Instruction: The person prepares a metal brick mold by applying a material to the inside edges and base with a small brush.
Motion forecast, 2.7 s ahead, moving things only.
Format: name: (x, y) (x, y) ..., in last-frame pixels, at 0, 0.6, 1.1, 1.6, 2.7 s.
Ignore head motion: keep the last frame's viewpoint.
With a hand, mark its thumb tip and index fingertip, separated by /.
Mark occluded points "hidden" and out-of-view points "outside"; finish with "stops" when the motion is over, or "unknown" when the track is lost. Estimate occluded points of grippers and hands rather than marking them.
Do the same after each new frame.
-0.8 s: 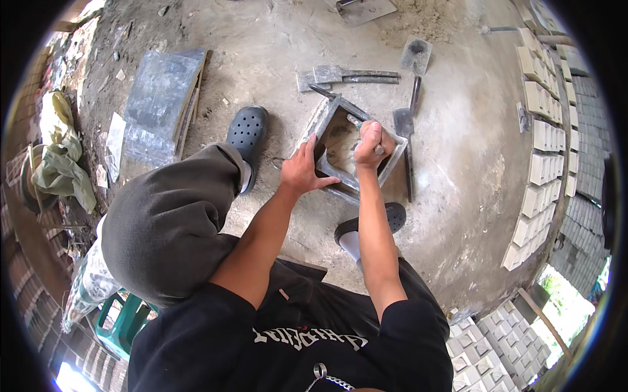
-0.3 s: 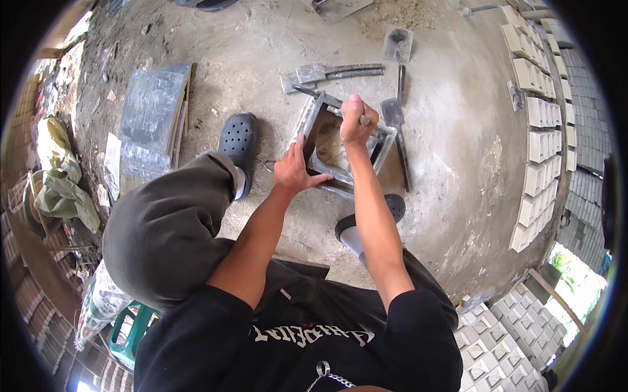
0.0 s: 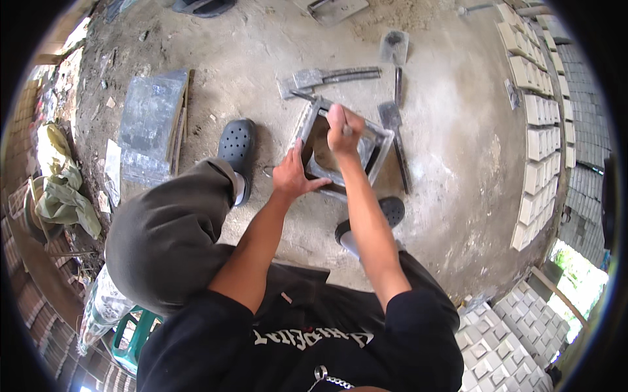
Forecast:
small brush: (339, 123) (349, 121) (353, 123) (353, 124) (346, 119)
left hand: (328, 185)/(296, 139) (328, 184)/(297, 137) (330, 182)/(298, 135) (330, 182)/(298, 135) (310, 187)/(287, 133)
right hand: (336, 108)/(334, 122) (358, 106)/(354, 127) (362, 104)/(356, 124) (360, 103)/(353, 122) (341, 101)/(340, 117)

